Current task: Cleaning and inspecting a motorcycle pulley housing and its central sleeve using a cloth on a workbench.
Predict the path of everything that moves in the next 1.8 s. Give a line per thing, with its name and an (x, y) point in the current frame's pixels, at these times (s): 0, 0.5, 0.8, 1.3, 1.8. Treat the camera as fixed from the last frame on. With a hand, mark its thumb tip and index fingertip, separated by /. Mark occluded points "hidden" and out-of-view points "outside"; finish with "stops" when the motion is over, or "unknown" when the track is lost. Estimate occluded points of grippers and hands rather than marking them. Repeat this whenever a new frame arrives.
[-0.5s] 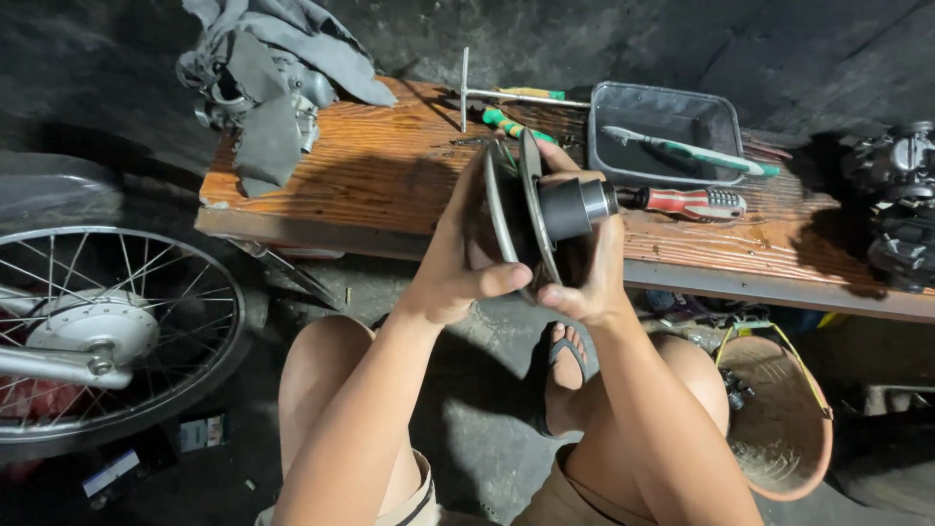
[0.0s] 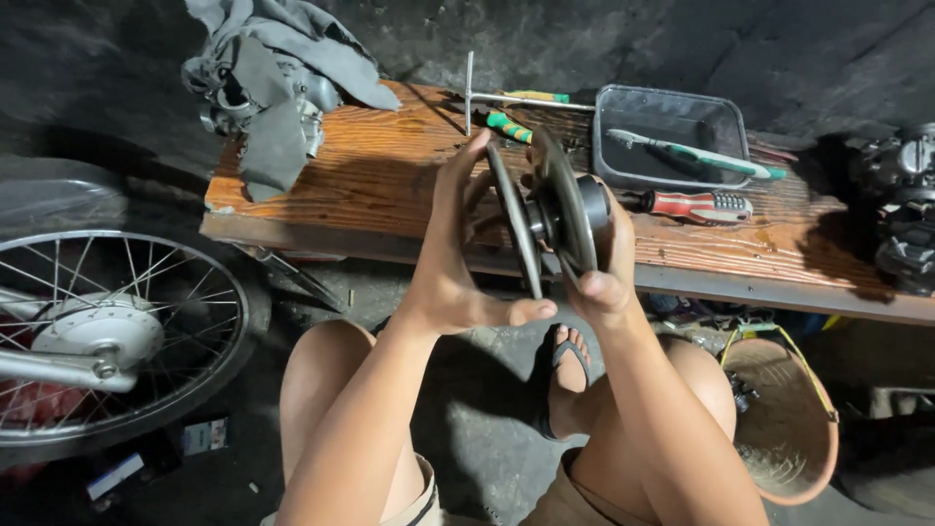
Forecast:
metal pulley assembly with dark central sleeve: (544, 216) (515, 198) (522, 203) (527, 212) (529, 214)
left hand: (548, 311)/(488, 141) (477, 242)/(477, 164) (460, 217)/(498, 181) (476, 215)/(508, 195) (477, 219)/(520, 193)
right hand: (587, 278)/(559, 185) (573, 317)/(541, 174) (606, 297)/(557, 149) (576, 320)/(549, 178) (569, 300)/(549, 167)

